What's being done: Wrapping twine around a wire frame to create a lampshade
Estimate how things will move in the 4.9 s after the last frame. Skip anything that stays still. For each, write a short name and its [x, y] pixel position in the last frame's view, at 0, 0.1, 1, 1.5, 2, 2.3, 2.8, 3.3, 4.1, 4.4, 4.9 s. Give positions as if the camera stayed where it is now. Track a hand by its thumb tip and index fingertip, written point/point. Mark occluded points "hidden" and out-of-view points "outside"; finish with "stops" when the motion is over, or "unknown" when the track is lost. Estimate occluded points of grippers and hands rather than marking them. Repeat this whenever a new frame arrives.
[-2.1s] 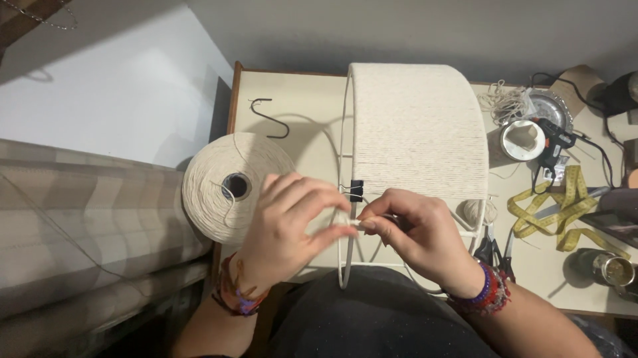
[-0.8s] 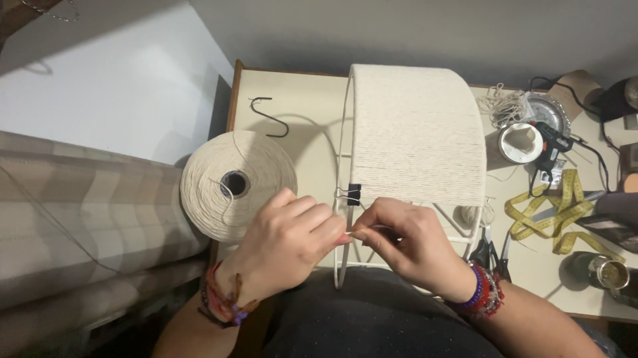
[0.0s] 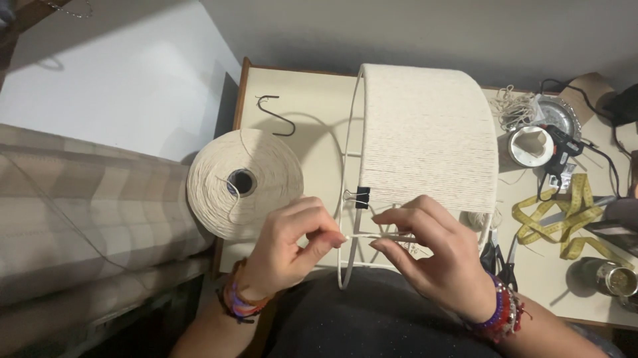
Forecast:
loose strand of cream twine: [359, 237] [357, 230] [416, 245] [429, 244] [425, 243] [428, 242] [421, 255] [434, 253] stops
left hand: [342, 237]/[334, 245] [333, 227]/[330, 242] [412, 263]/[411, 199] [420, 247]/[385, 254] [403, 227]/[376, 254] [411, 234]/[382, 253] [408, 252]/[401, 253] [420, 250]/[406, 261] [419, 235]/[381, 261] [415, 233]/[381, 261] [413, 233]/[382, 263]
right hand: [373, 241]/[380, 221] [382, 232]/[389, 232] [437, 253]/[434, 249] [438, 246]/[489, 272] [447, 242]/[504, 277] [452, 239]/[507, 273] [425, 261]/[417, 224] [456, 251]/[475, 272] [469, 227]/[491, 257] [472, 226]/[496, 258] [470, 227]/[497, 257]

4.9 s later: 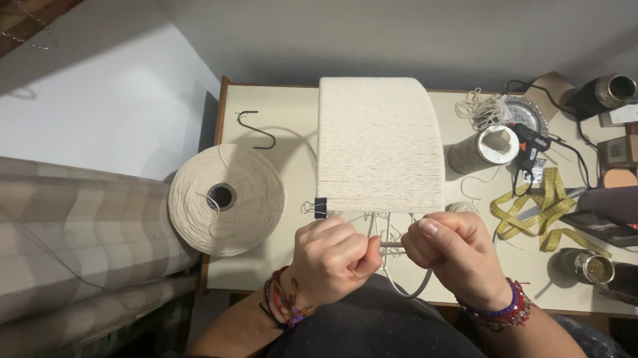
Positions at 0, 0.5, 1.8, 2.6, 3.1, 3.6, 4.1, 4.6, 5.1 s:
twine-wrapped wire lampshade frame: [381, 168] [381, 167] [396, 166] [399, 168] [386, 173] [381, 169] [378, 163] stops
large black-handled scissors: hidden hidden [473, 249] [512, 259] [438, 267] [426, 268] [420, 254] [415, 251] [410, 257]
loose strand of cream twine: [391, 248] [394, 248] [404, 240] [407, 239] [385, 238] [386, 236] [388, 230] [386, 236] [383, 232]
left hand: [374, 233]/[345, 265] [380, 237]/[346, 262] [396, 234]/[387, 234] [397, 243]/[391, 241] [370, 228]/[379, 238] [377, 234]/[376, 237] [379, 235]/[384, 226] [378, 228]/[375, 224] [372, 227]/[368, 225]
right hand: [423, 224]/[452, 251] [432, 231]/[454, 261] [471, 266]/[486, 248] [488, 278]/[521, 257] [430, 329]/[433, 255] [412, 321]/[437, 250] [396, 296]/[437, 241] [394, 291]/[431, 242] [395, 302]/[416, 248]

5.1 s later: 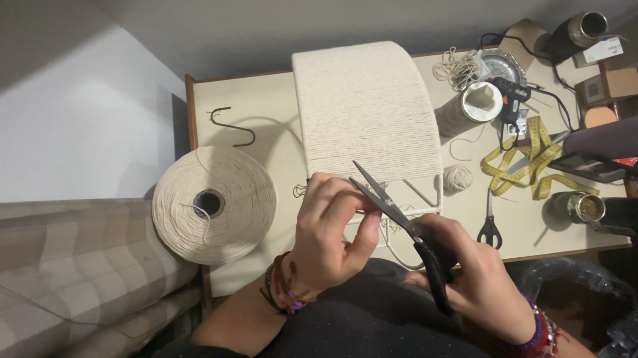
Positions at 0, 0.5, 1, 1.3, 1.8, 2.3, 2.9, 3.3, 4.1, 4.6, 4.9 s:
large black-handled scissors: [414, 233] [424, 242] [419, 245] [418, 243] [422, 241] [431, 239] [482, 201] [441, 205] hidden hidden hidden
loose strand of cream twine: [385, 216] [385, 219] [379, 224] [379, 224] [373, 229] [388, 218] [400, 224] [403, 212] [394, 217] [398, 223] [398, 222]
left hand: [373, 212]/[368, 210] [370, 214]/[374, 216] [365, 224]/[373, 236] [361, 231]/[372, 240] [366, 218]/[383, 222] [375, 226]/[382, 221] [391, 230]/[388, 225] [386, 217]/[381, 220] [387, 241]/[381, 238] [390, 225]/[388, 224] [391, 226]/[389, 223]
right hand: [406, 281]/[418, 223] [437, 319]/[420, 242] [411, 302]/[423, 230] [414, 291]/[426, 228] [415, 279]/[428, 231] [417, 280]/[441, 222] [454, 224]/[484, 193] [429, 221]/[448, 206] [403, 163]/[411, 150] [427, 161]/[432, 165] [457, 219]/[437, 195]

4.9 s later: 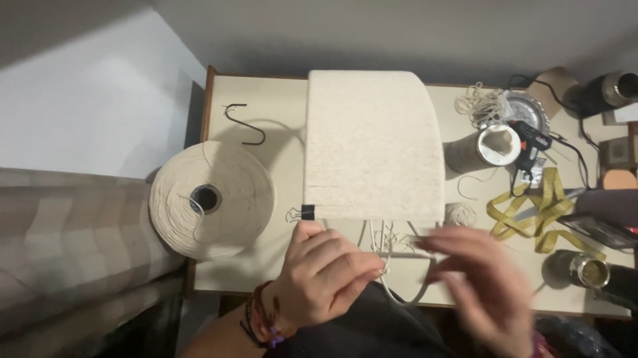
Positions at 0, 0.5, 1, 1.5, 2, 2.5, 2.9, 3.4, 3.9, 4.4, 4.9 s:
twine-wrapped wire lampshade frame: [374, 171] [370, 177] [371, 178] [373, 177] [373, 174] [371, 184] [370, 184] [372, 190] [373, 184] [367, 181] [367, 175]
black binder clip: [306, 212] [306, 212] [306, 212] [306, 212] [306, 212] [306, 212] [306, 212] [303, 234] [296, 237] [270, 242] [279, 246]
loose strand of cream twine: [385, 266] [386, 271] [384, 269] [384, 264] [375, 239] [375, 239] [378, 243] [425, 242] [421, 244] [421, 232] [422, 226]
left hand: [376, 270]/[376, 264] [379, 275]/[370, 264] [377, 268]/[365, 265] [373, 265]/[369, 259] [329, 249]/[288, 227] [310, 251]/[307, 239] [307, 252]/[303, 240] [304, 248]/[301, 221] [282, 225]/[293, 243] [255, 236]/[280, 242] [273, 242]/[281, 255]
right hand: [448, 272]/[432, 243] [393, 270]/[399, 283] [393, 267]/[411, 289] [393, 270]/[391, 268] [434, 208]/[414, 188] [365, 248]/[335, 200] [413, 216]/[401, 214] [436, 241]/[421, 247] [436, 242]/[426, 239] [435, 231]/[424, 229] [435, 215]/[423, 218]

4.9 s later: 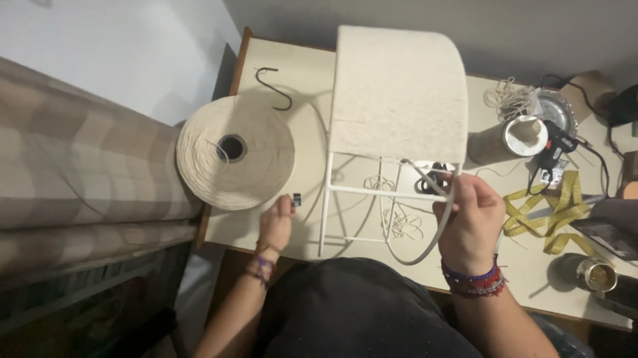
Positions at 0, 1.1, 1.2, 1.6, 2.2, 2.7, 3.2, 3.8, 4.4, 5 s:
twine-wrapped wire lampshade frame: [397, 129] [392, 143] [391, 142] [393, 139] [394, 141] [395, 143] [395, 142] [396, 143] [395, 150] [398, 152]
black binder clip: [296, 200] hidden hidden hidden hidden hidden hidden hidden [316, 211] [316, 211]
loose strand of cream twine: [449, 174] [454, 190] [454, 190] [461, 179] [468, 183] [381, 213] [412, 228] [374, 209] [320, 192] [320, 192]
left hand: [289, 198]/[294, 214] [335, 189]/[316, 177] [334, 188]/[316, 178] [336, 185]/[318, 173] [336, 188]/[317, 185] [354, 204]/[370, 215] [354, 206]/[359, 217] [345, 207]/[350, 212] [298, 190]/[308, 197] [324, 187]/[321, 188]
right hand: [459, 174]/[446, 176] [450, 196]/[448, 193] [452, 196]/[451, 196] [460, 181]/[454, 183] [469, 175]/[461, 180] [365, 243]/[352, 223] [476, 233]/[466, 242] [461, 220]/[446, 206] [444, 211]/[424, 226] [449, 214]/[432, 226]

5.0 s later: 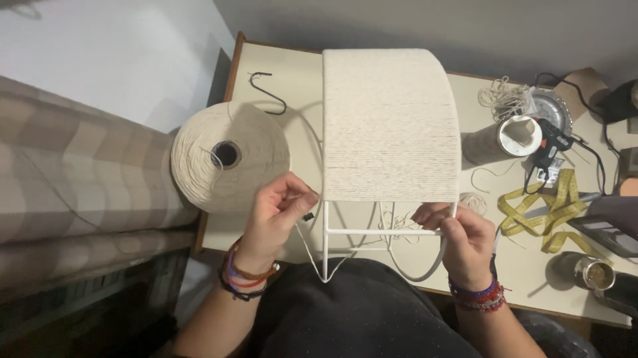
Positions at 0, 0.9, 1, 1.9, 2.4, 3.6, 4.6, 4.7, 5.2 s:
twine-wrapped wire lampshade frame: [390, 155] [386, 142] [386, 142] [389, 143] [389, 144] [387, 146] [389, 145] [388, 146] [390, 141]
loose strand of cream twine: [311, 199] [453, 176] [453, 179] [461, 185] [469, 190] [389, 236] [355, 222] [357, 223] [349, 221]
left hand: [317, 192]/[314, 193] [329, 196]/[313, 157] [329, 198]/[310, 164] [327, 217]/[347, 233] [326, 213]/[344, 233] [357, 215]/[363, 226] stops
right hand: [442, 217]/[425, 229] [456, 185]/[436, 197] [463, 184]/[446, 192] [473, 187]/[467, 202] [483, 191]/[491, 221] [459, 247]/[457, 270] [410, 179]/[413, 166] [447, 177]/[422, 162] [423, 252]/[430, 241]

